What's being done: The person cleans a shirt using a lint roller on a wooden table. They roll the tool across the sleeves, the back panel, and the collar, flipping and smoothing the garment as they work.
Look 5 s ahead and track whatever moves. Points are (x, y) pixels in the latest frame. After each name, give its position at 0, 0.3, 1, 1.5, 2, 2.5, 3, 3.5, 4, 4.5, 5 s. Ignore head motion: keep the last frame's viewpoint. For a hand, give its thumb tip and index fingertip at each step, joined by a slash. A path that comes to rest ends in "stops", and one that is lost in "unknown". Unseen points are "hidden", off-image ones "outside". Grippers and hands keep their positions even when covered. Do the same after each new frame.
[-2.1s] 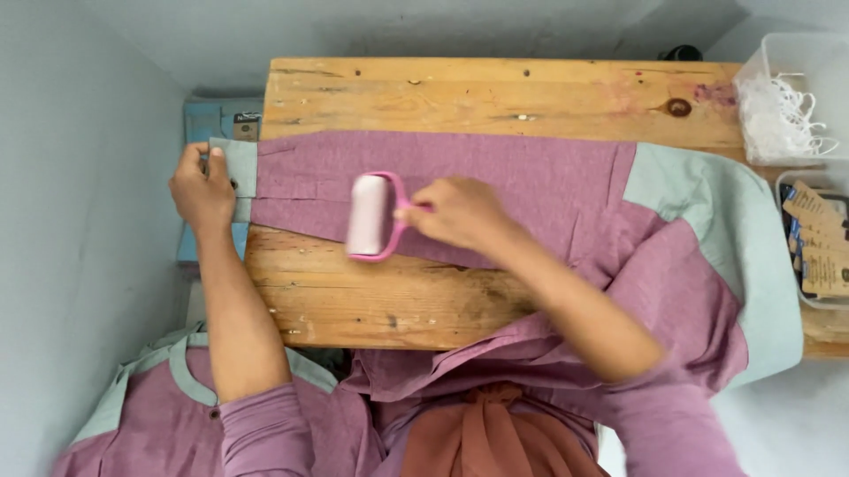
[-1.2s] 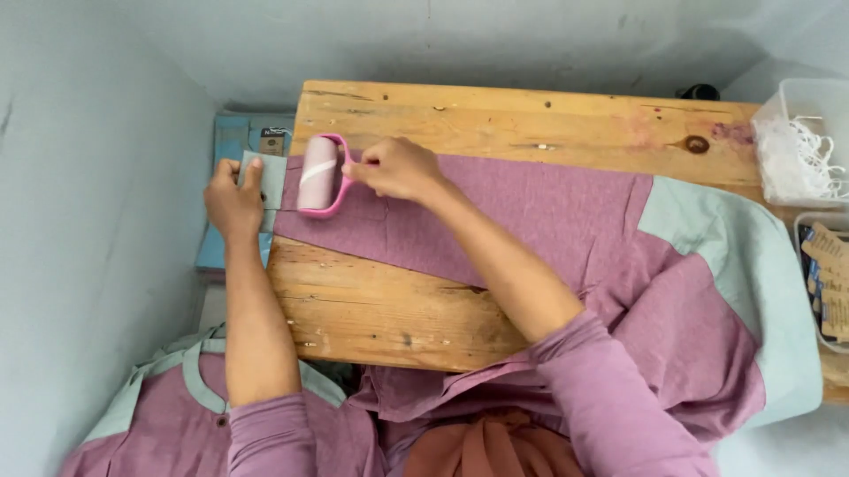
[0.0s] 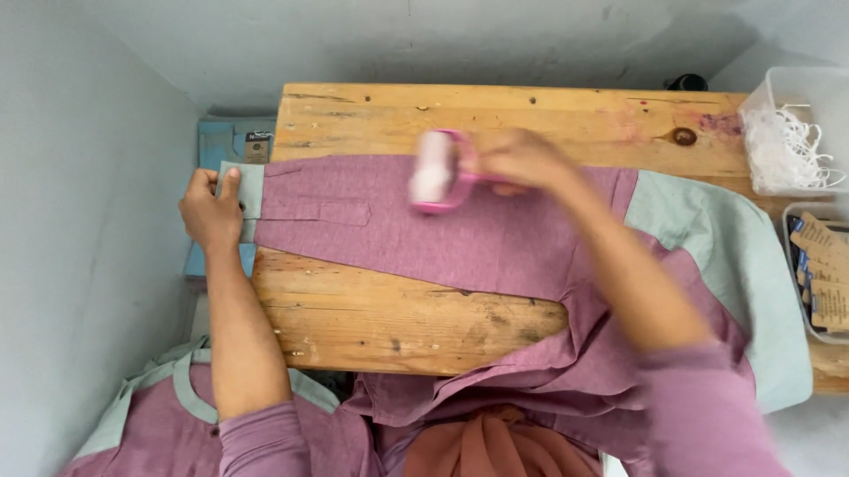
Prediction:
pink lint roller: (451, 172) (666, 203) (469, 217) (550, 213) (584, 214) (345, 169) (621, 191) (451, 162) (643, 208) (365, 235) (549, 247)
mauve shirt with pale green yoke and cuffs: (584, 272) (599, 275) (589, 284) (604, 282) (603, 282) (611, 271) (605, 272) (573, 277) (594, 276) (605, 272) (604, 292)
right hand: (472, 165)/(466, 163) (676, 196)/(698, 207) (484, 213)/(492, 229) (559, 205)/(589, 226) (605, 206)/(609, 208) (364, 166)/(383, 175) (635, 179)/(658, 192) (481, 158)/(481, 171) (661, 207)/(677, 222) (388, 238)/(402, 247) (563, 239)/(577, 262)

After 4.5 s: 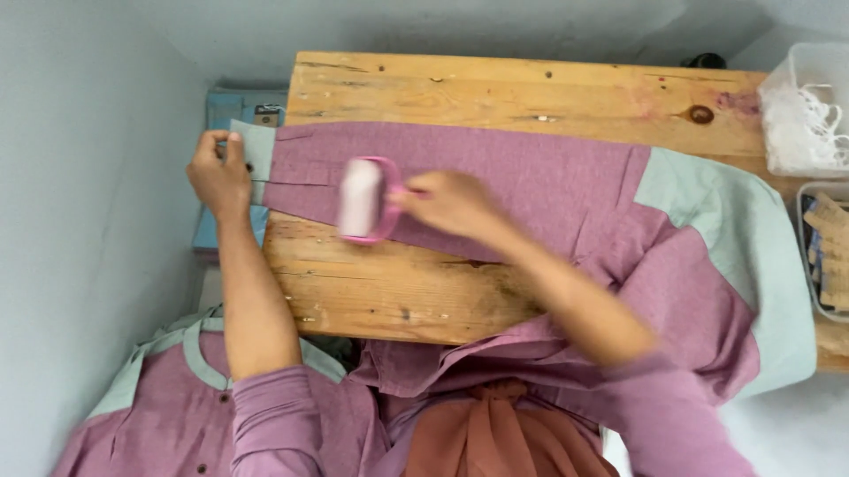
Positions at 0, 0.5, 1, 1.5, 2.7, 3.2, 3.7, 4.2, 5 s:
pink lint roller: (374, 200) (558, 215) (454, 183) (819, 234) outside stops
mauve shirt with pale green yoke and cuffs: (610, 252) (608, 271) (582, 255) (555, 273) (466, 303) (413, 351) (533, 201) (519, 220) (520, 242)
left hand: (230, 137)/(232, 138) (224, 135)/(228, 141) (223, 139)/(223, 143) (145, 157)/(145, 137) (321, 202)/(332, 190) (91, 291)/(76, 295) (276, 84)/(314, 63) (335, 131)/(346, 118) (338, 341)/(338, 331)
right hand: (397, 206)/(409, 217) (572, 210)/(584, 235) (472, 178)/(491, 201) (824, 285)/outside (613, 421)/(606, 406) (707, 354)/(701, 336) (824, 136)/(810, 109) (734, 159)/(724, 153) (630, 370)/(655, 371)

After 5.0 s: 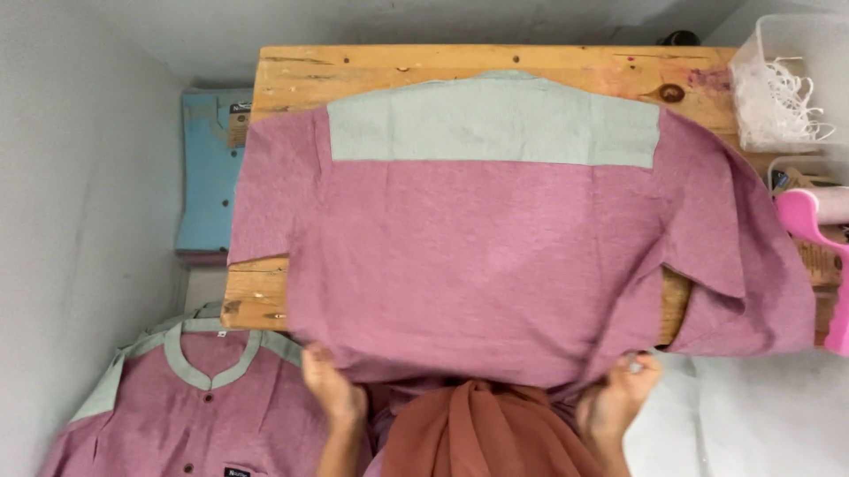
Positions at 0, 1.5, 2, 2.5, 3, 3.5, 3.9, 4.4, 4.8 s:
pink lint roller: (820, 228) hidden (402, 100) (509, 137) (513, 113) (485, 139) (674, 161) (492, 127) (692, 168)
left hand: (320, 346)/(321, 336) (262, 184)/(249, 172) (321, 116)/(311, 126) (324, 128)/(297, 134) (306, 104)/(299, 134) (321, 118)/(302, 132) (322, 119)/(296, 143) (323, 125)/(294, 136) (310, 114)/(297, 135)

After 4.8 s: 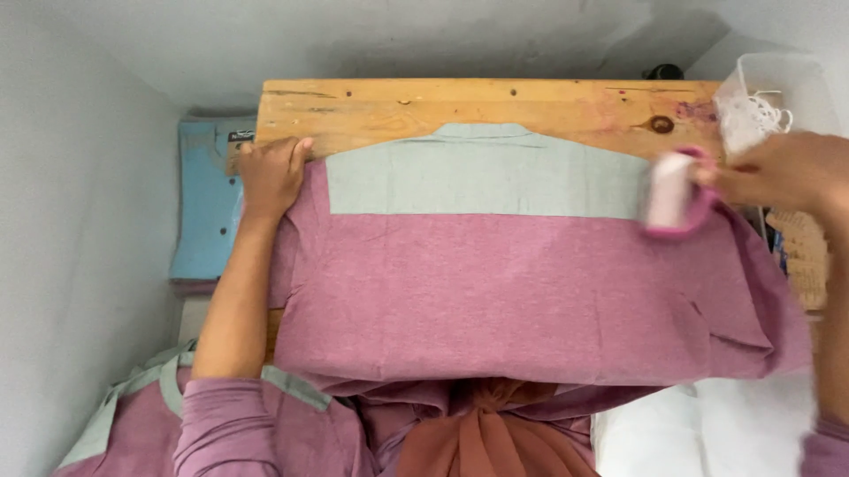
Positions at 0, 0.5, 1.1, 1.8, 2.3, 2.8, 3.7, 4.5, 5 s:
pink lint roller: (682, 192) (404, 166) (553, 141) (644, 185) (486, 159) (554, 174) (688, 205) (636, 190) (530, 146)
left hand: (311, 141)/(297, 161) (310, 140)/(293, 155) (303, 136)/(290, 162) (320, 149)/(286, 170) (320, 145)/(291, 161) (320, 146)/(293, 161) (316, 142)/(300, 163) (326, 153)/(295, 171) (317, 146)/(299, 164)
right hand: (682, 174)/(693, 171) (426, 161)/(431, 162) (577, 137)/(574, 139) (655, 177)/(661, 185) (525, 156)/(524, 164) unknown

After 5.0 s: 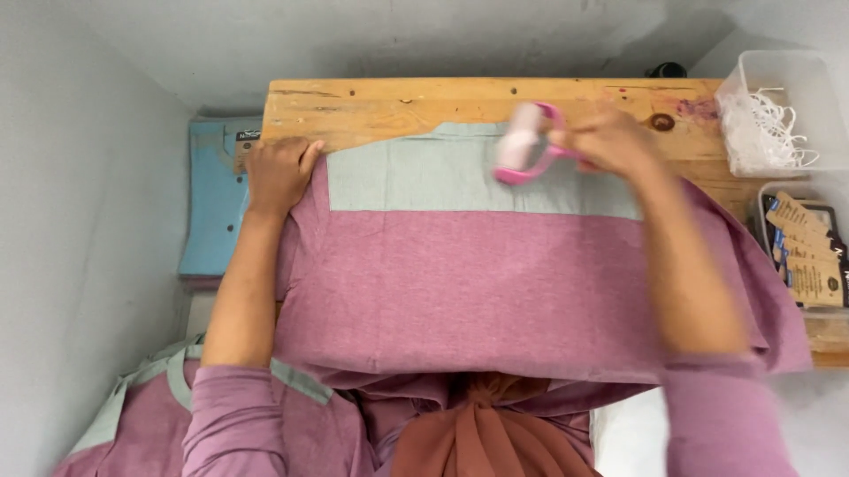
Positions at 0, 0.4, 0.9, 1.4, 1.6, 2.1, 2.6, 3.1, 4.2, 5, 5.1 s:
pink lint roller: (531, 143) (636, 184) (359, 173) (666, 211) (633, 173) (482, 165) (564, 214) (703, 261) (465, 241) (439, 290) (367, 283)
mauve shirt with pale green yoke and cuffs: (497, 262) (499, 264) (497, 262) (499, 266) (498, 262) (499, 264) (499, 261) (501, 261) (498, 262) (495, 253) (503, 242)
right hand: (558, 132)/(566, 160) (661, 177)/(672, 186) (387, 169)/(399, 178) (679, 204)/(685, 211) (656, 168)/(676, 184) (500, 158)/(515, 177) (600, 216)/(614, 236) (721, 256)/(737, 278) (502, 263)/(488, 248) (472, 303)/(455, 298) (402, 290)/(388, 290)

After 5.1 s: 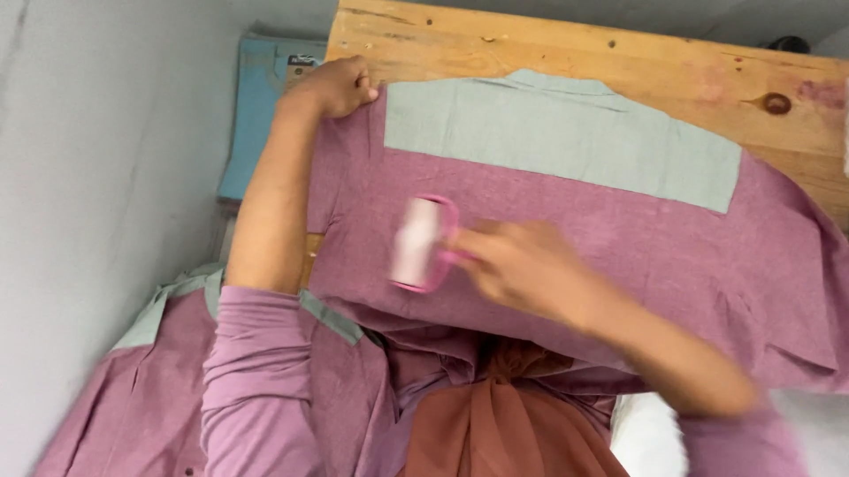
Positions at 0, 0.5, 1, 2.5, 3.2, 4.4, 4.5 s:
pink lint roller: (427, 245) (530, 279) (401, 151) (807, 207) (708, 168) (717, 265) (655, 220)
mauve shirt with pale green yoke and cuffs: (564, 223) (561, 227) (558, 229) (559, 233) (547, 233) stops
right hand: (464, 259)/(448, 257) (568, 311)/(547, 289) (430, 178)/(426, 164) (832, 214)/(826, 181) (739, 195)/(735, 175) (753, 303)/(747, 267) (685, 250)/(678, 224)

